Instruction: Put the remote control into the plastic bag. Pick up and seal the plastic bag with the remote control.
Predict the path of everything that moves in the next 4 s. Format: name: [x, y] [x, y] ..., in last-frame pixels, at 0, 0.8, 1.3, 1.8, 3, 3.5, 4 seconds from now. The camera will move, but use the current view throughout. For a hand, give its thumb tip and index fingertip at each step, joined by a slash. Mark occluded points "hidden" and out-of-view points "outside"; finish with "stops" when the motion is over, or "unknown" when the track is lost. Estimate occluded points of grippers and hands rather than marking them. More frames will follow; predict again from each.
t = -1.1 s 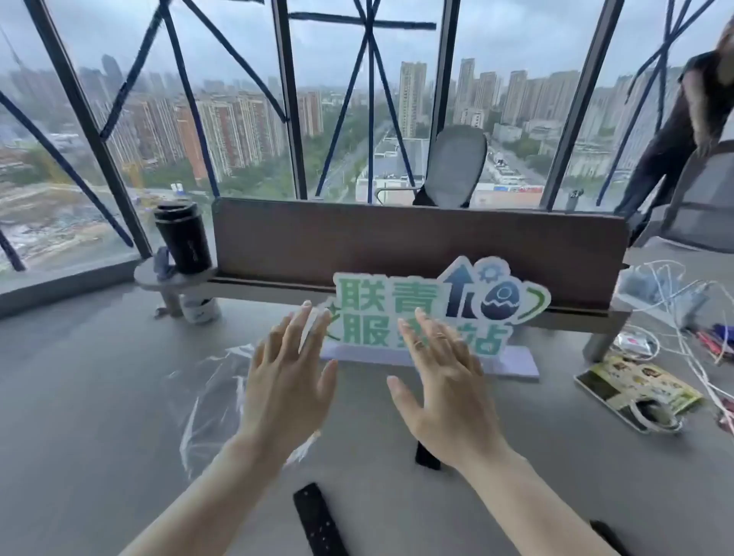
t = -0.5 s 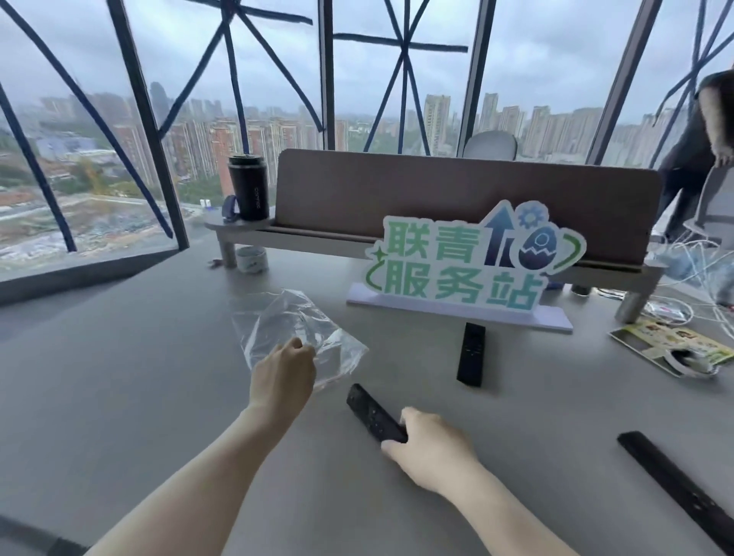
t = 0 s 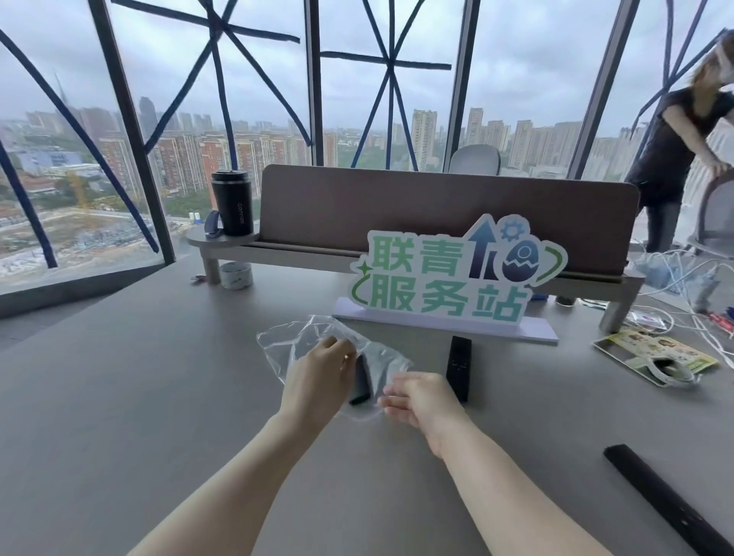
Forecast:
clear plastic zip bag: [333, 361] [337, 359] [342, 377] [381, 386] [400, 391] [485, 393] [554, 439]
black remote control: [459, 367] [464, 389] hidden hidden hidden hidden hidden
long black remote control: [671, 504] [671, 504] [671, 504] [608, 501] hidden hidden hidden
left hand: [350, 356]/[350, 362] [363, 344]/[369, 350] [382, 354]/[389, 358] [433, 365]/[439, 363] [340, 390]/[368, 367] [406, 281]/[406, 262] [445, 288]/[450, 292]
right hand: [400, 388]/[388, 384] [484, 390]/[483, 415] [493, 401]/[482, 414] [593, 468]/[625, 485] [479, 353]/[465, 354] [576, 248]/[558, 260] [513, 277]/[508, 258]

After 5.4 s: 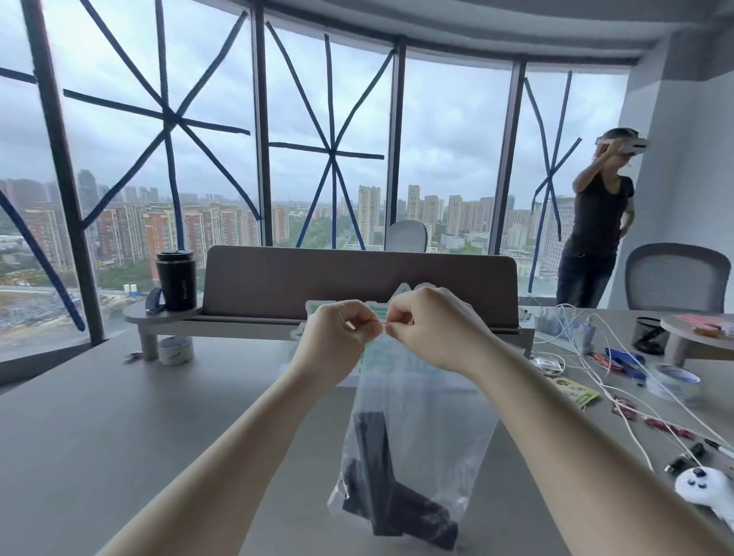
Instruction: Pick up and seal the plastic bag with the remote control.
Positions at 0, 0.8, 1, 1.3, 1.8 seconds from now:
clear plastic zip bag: [413, 441] [342, 407] [332, 405] [298, 425] [201, 344]
left hand: [377, 325]/[378, 332] [286, 308]/[291, 314] [269, 308]/[272, 313] [238, 323]/[240, 329] [138, 315]/[142, 313]
right hand: [388, 320]/[388, 330] [416, 337]/[422, 351] [407, 327]/[418, 342] [357, 320]/[376, 333] [242, 321]/[253, 330]

